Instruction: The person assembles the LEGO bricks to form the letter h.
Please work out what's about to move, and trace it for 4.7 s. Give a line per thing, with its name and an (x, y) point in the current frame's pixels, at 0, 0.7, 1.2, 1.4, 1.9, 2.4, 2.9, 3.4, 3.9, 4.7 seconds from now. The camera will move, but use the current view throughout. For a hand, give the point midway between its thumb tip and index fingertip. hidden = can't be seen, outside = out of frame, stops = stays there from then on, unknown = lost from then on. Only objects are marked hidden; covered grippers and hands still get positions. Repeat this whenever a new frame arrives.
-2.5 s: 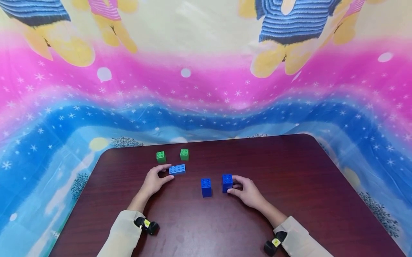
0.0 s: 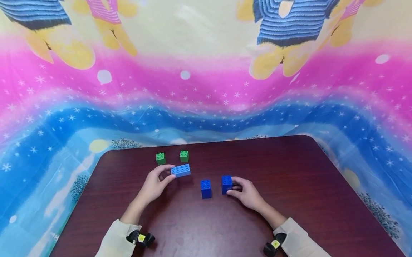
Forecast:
light blue long LEGO brick: (181, 171) (194, 173) (204, 177) (206, 178) (208, 179) stops
left hand: (176, 173) (190, 175) (199, 178) (202, 180) (204, 181) stops

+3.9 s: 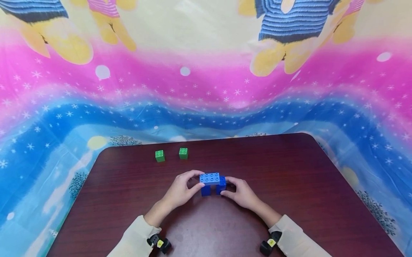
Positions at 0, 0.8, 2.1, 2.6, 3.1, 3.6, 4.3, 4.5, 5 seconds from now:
right hand: (222, 187) (215, 178) (217, 179) stops

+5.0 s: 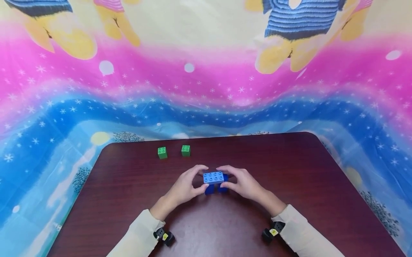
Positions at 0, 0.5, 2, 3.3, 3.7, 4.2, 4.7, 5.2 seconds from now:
left hand: (211, 180) (211, 181) (212, 182) (192, 173) (180, 172) (168, 164) (161, 154) (160, 150)

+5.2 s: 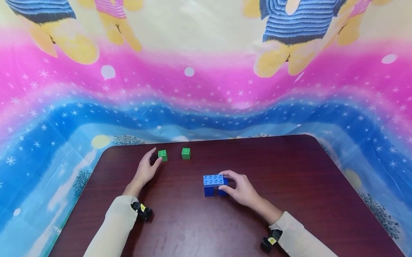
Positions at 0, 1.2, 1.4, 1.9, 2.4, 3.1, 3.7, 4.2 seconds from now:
green square LEGO brick: (163, 156) (163, 155) (163, 156) (162, 158) (161, 159) (162, 158) (171, 157) (181, 159)
left hand: (160, 153) (164, 153) (164, 153) (163, 155) (162, 155) (164, 155) (173, 154) (182, 156)

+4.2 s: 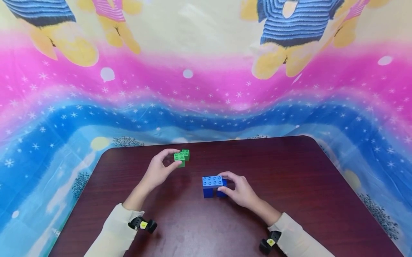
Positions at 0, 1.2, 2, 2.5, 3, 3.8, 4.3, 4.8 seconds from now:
green square LEGO brick: (180, 160) (207, 173) (209, 176) stops
left hand: (181, 157) (211, 172) (213, 177) (212, 177) stops

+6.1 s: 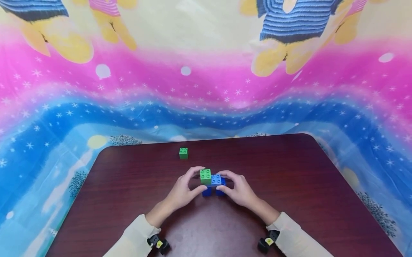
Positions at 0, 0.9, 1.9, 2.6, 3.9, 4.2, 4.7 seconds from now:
left hand: (207, 178) (180, 167) (183, 150) (185, 149) (187, 154) (187, 155) (189, 158)

